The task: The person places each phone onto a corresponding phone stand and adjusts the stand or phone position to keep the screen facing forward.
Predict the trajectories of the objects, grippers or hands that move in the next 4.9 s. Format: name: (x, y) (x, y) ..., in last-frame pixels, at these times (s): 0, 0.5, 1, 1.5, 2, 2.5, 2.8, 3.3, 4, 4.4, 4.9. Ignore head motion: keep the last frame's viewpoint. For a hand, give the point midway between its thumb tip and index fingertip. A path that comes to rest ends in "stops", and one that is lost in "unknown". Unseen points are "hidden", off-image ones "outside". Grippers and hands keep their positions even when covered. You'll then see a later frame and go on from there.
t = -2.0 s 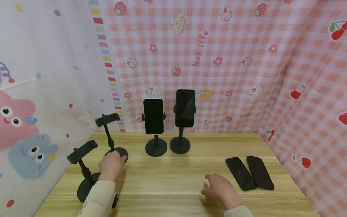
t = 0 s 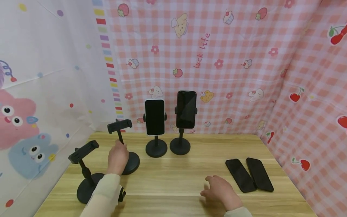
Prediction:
black phone stand with round base: (123, 145) (134, 147) (144, 150) (157, 151) (168, 150) (176, 150) (179, 149) stops
left hand: (125, 143) (136, 144) (145, 147) (157, 148) (168, 146) (175, 145) (178, 144) stops

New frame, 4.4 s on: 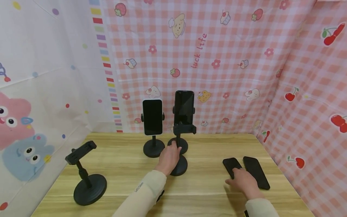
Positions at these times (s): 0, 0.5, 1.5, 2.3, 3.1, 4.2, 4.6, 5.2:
black smartphone: (236, 169) (236, 169) (237, 173) (236, 173) (235, 173) (231, 176) (230, 177) (228, 178)
left hand: (178, 145) (176, 145) (182, 127) (181, 130) stops
right hand: (226, 173) (230, 172) (232, 173) (232, 176) (232, 176) (231, 181) (229, 182) (225, 182)

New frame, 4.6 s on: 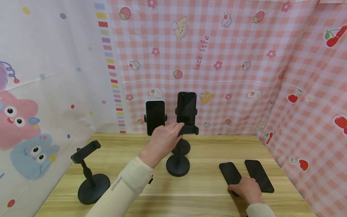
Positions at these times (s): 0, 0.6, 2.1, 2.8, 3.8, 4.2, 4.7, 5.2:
black smartphone: (232, 177) (230, 179) (220, 150) (217, 142) (216, 135) (209, 133) (199, 132) (191, 131)
right hand: (232, 184) (228, 184) (218, 159) (216, 151) (213, 144) (206, 142) (196, 141) (188, 141)

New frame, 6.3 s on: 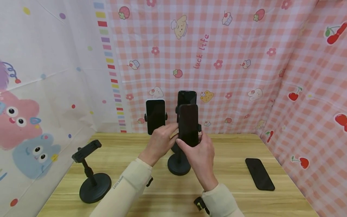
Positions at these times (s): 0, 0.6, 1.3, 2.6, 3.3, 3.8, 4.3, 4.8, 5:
left hand: (181, 129) (181, 130) (178, 131) (177, 130) (180, 132) (176, 129) stops
right hand: (186, 133) (186, 130) (187, 130) (188, 131) (192, 123) (188, 126) stops

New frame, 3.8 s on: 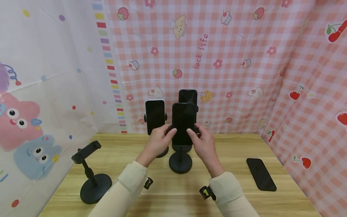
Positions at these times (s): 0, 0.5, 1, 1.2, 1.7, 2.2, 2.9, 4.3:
left hand: (175, 129) (174, 129) (173, 129) (173, 130) (173, 131) (175, 131) (175, 135) (174, 148)
right hand: (187, 126) (186, 127) (187, 126) (187, 125) (186, 127) (187, 127) (189, 127) (190, 142)

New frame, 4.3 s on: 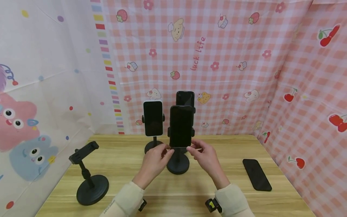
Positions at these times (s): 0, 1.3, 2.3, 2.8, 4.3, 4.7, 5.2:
left hand: (172, 148) (150, 164) (132, 176) (124, 180) (93, 179) (92, 176) (97, 173)
right hand: (187, 142) (198, 164) (203, 181) stops

